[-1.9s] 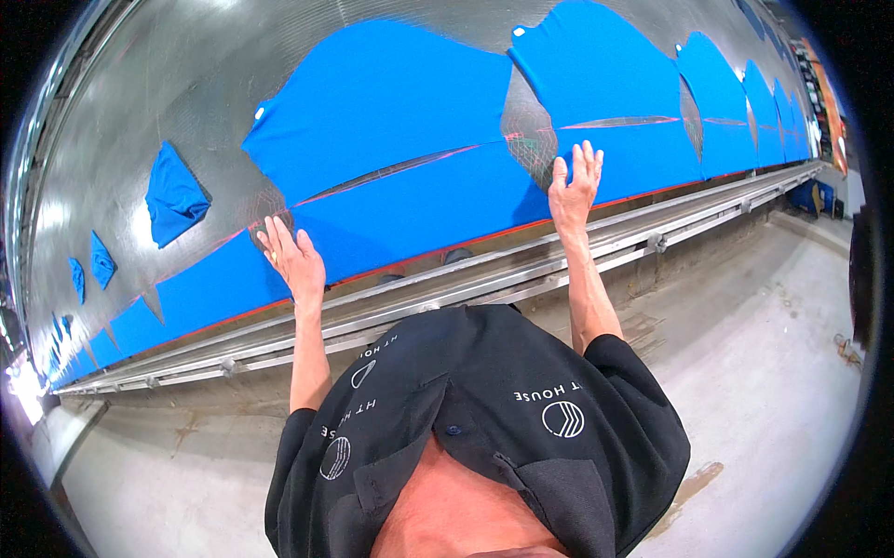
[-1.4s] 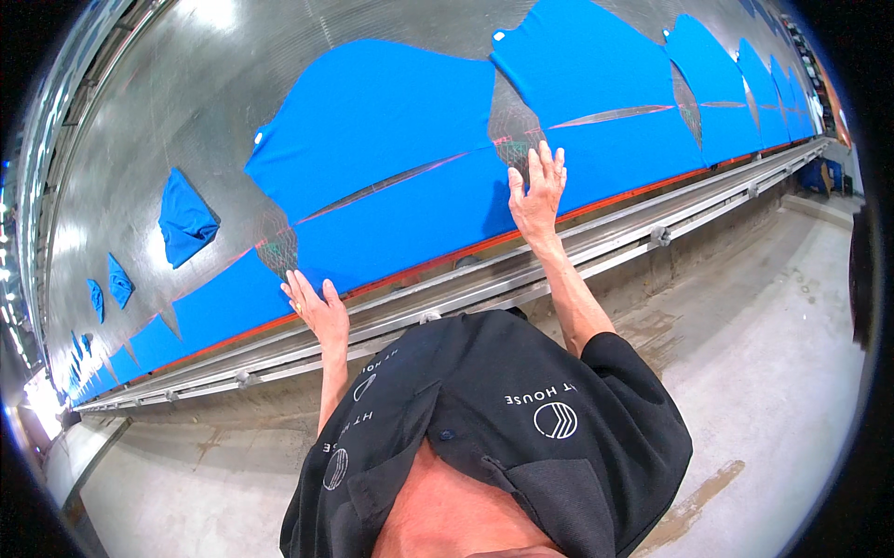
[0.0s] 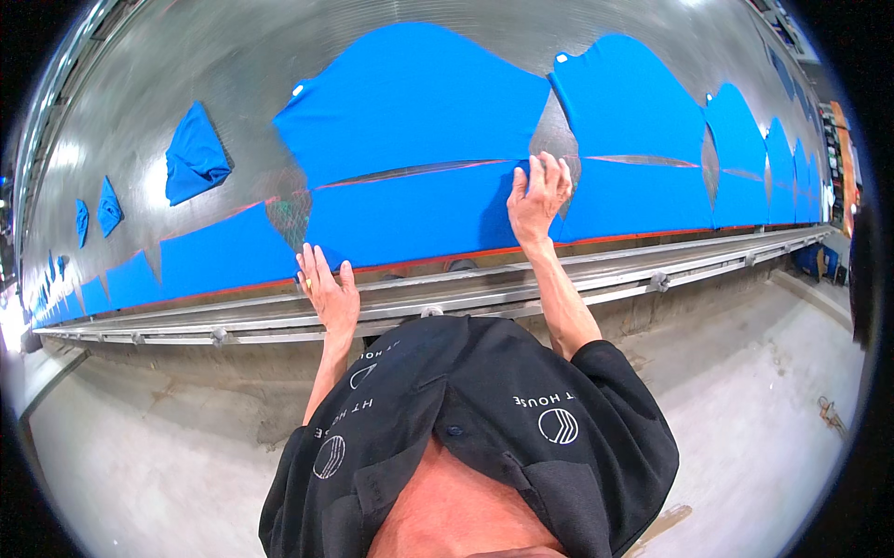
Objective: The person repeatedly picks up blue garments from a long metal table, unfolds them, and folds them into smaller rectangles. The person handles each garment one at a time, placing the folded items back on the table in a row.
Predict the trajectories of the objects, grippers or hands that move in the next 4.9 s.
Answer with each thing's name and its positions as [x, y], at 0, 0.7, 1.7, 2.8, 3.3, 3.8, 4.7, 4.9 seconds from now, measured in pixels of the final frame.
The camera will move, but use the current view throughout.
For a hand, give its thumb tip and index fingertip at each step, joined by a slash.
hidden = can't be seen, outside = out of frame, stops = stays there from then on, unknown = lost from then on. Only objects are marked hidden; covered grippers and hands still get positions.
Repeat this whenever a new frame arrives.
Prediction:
blue fabric sleeve panel with white tag: [413, 100] [413, 100] [416, 119] [413, 116] [414, 116] [413, 99] stops
left hand: [344, 265]/[314, 247] [318, 206]/[293, 184] [393, 35]/[392, 31] [388, 25]/[388, 25] [389, 23]/[386, 23] [320, 25]/[319, 23] [319, 279]/[307, 265] [329, 285]/[315, 270]
right hand: [517, 171]/[534, 156] [525, 99]/[537, 85] [430, 40]/[430, 19] [435, 24]/[437, 23] [437, 23]/[439, 23] [359, 146]/[349, 106] [435, 173]/[436, 133] [429, 181]/[440, 139]

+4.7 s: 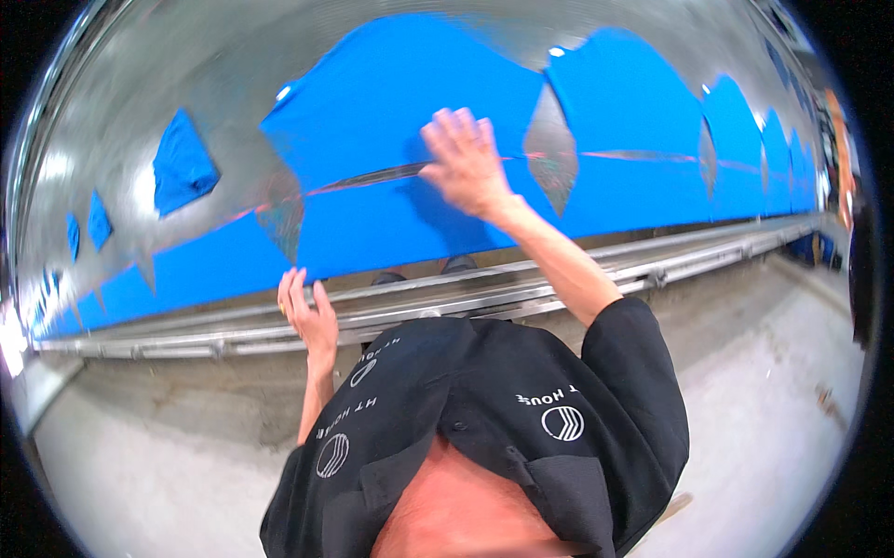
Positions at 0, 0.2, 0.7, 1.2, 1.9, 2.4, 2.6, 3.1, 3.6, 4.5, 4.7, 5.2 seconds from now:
blue fabric sleeve panel with white tag: [182, 166] [182, 166] [182, 166] [182, 166] [182, 166] [189, 157] [171, 176] [167, 241] [173, 252] [209, 252] stops
left hand: [315, 285]/[302, 272] [326, 290]/[311, 276] [326, 286]/[307, 274] [333, 281]/[313, 269] [263, 365]/[251, 360] [190, 357]/[179, 351] [173, 312]/[176, 302] [189, 276]/[192, 275] [194, 279]/[197, 279] [176, 302]/[175, 300] [183, 282]/[187, 285] [187, 271]/[193, 277]
right hand: [429, 173]/[430, 132] [424, 182]/[434, 139] [496, 163]/[521, 128] [488, 115]/[512, 84] [368, 103]/[392, 84] [190, 161]/[192, 147] [176, 192]/[176, 192] [184, 260]/[182, 253] [165, 198]/[172, 194] [299, 260]/[313, 255] [298, 261]/[307, 262] [298, 261]/[303, 247]

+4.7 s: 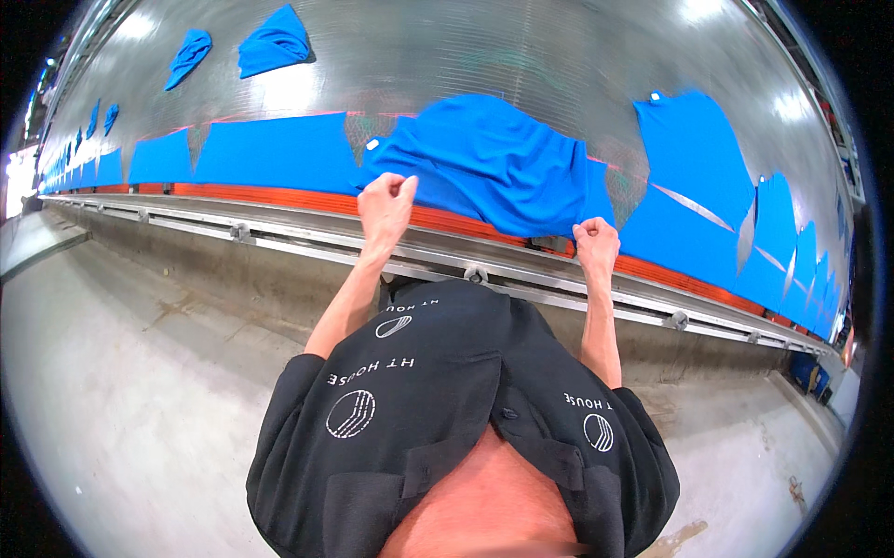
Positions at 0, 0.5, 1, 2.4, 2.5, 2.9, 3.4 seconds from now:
blue fabric sleeve panel with white tag: [483, 165] [488, 166] [484, 166] [530, 3] [522, 18] [517, 65] [515, 69]
left hand: [410, 177]/[402, 184] [416, 168]/[417, 179] [398, 201]/[395, 198] [390, 14]/[397, 19] [400, 40]/[405, 44] [403, 93]/[403, 97] [400, 100]/[399, 104]
right hand: [576, 226]/[582, 232] [577, 226]/[581, 216] [583, 215]/[583, 219] [664, 72]/[656, 71] [643, 92]/[636, 92] [612, 141]/[608, 145] [611, 150]/[608, 154]

